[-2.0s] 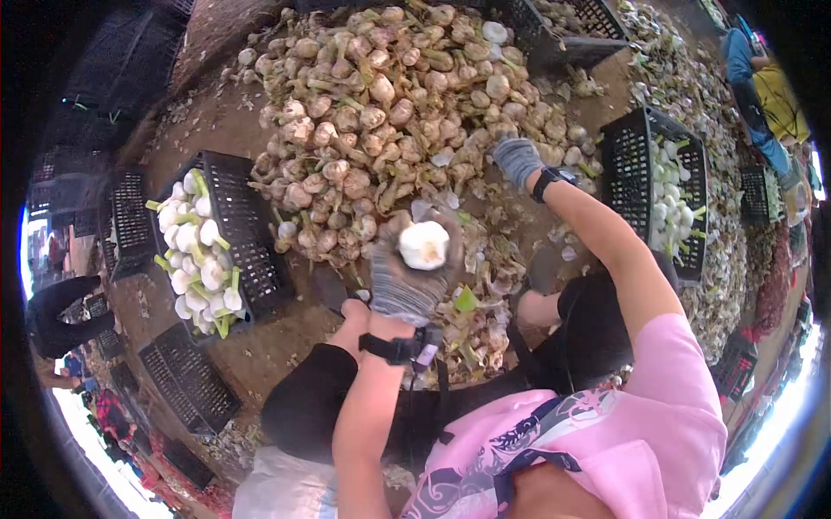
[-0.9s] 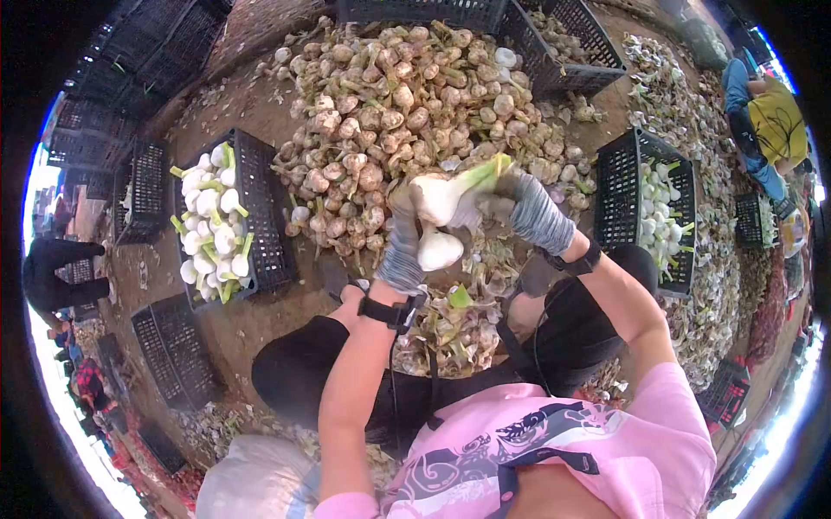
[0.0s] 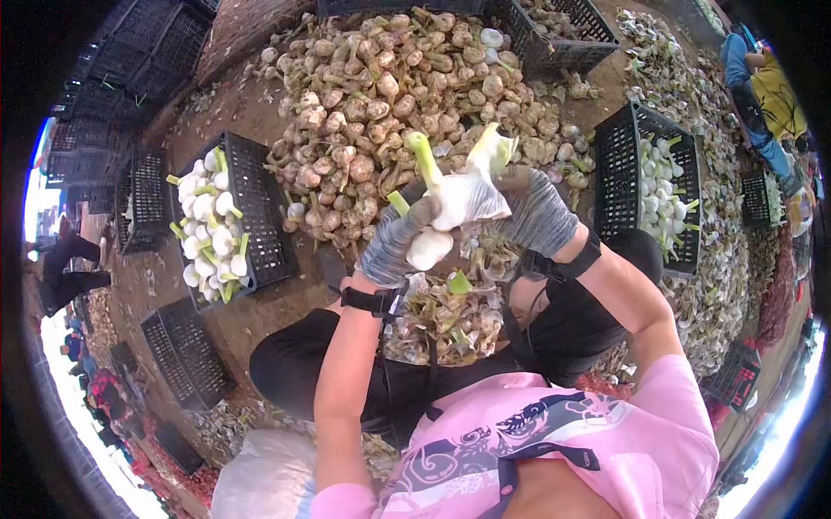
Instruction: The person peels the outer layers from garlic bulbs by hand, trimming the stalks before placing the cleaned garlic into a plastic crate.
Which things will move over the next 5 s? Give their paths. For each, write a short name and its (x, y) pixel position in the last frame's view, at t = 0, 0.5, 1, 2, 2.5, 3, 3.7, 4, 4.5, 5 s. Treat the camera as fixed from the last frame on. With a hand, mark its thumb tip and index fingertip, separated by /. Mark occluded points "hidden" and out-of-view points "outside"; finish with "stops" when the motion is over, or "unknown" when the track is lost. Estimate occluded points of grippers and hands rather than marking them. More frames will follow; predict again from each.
peeled white garlic bulb: (428, 248) (428, 232) (408, 232) (432, 236) (431, 233) (429, 218) hidden hidden hidden hidden
large garlic bulb with green stalk: (449, 201) (435, 186) (410, 179) (446, 188) (441, 185) (433, 170) hidden hidden hidden hidden
garlic bulb with stalk: hidden hidden hidden hidden hidden hidden hidden hidden (377, 101) (467, 147)
garlic outer skin: (488, 175) (474, 198) (500, 293) hidden hidden hidden hidden hidden hidden hidden
left hand: (431, 201)/(453, 194) (422, 191)/(419, 185) (380, 193)/(408, 179) (428, 191)/(448, 183) (416, 188)/(436, 184) (408, 177)/(434, 170) outside (326, 99)/(324, 101) (383, 110)/(381, 97) (449, 163)/(456, 130)
right hand: (496, 182)/(473, 170) (478, 203)/(464, 171) (485, 282)/(461, 279) (464, 188)/(465, 179) (485, 157)/(480, 145) (483, 149)/(476, 147) (485, 129)/(474, 129) (472, 160)/(471, 159) (452, 199)/(458, 186) (485, 130)/(480, 125)

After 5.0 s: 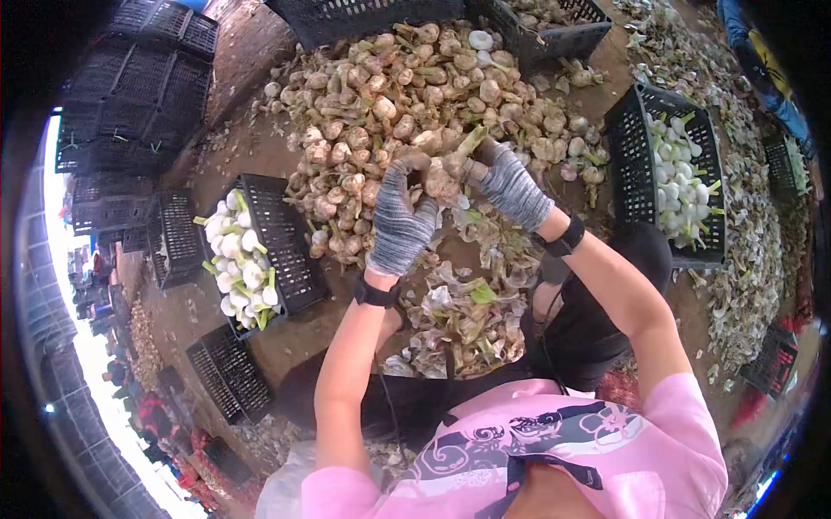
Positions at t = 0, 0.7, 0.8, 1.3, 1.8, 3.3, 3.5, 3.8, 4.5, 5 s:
garlic bulb with stalk: (444, 178) (422, 204) (428, 206) (411, 221) (430, 221) (436, 216) (507, 222) (664, 172) hidden hidden
garlic bulb with stalk: hidden hidden hidden hidden hidden hidden hidden hidden (386, 173) (476, 222)
left hand: (431, 195)/(430, 164) (435, 232)/(415, 182) (437, 232)/(415, 183) (371, 201)/(410, 195) (435, 218)/(420, 193) (411, 219)/(413, 206) (481, 253)/(469, 222) (417, 236)/(401, 220) (380, 166)/(383, 165) (488, 263)/(462, 209)
right hand: (456, 160)/(456, 152) (460, 194)/(454, 186) (457, 190)/(453, 183) (447, 225)/(441, 199) (457, 216)/(445, 189) (477, 211)/(471, 193) (507, 216)/(497, 203) (674, 161)/(657, 153) (476, 244)/(475, 226) (493, 228)/(494, 208)

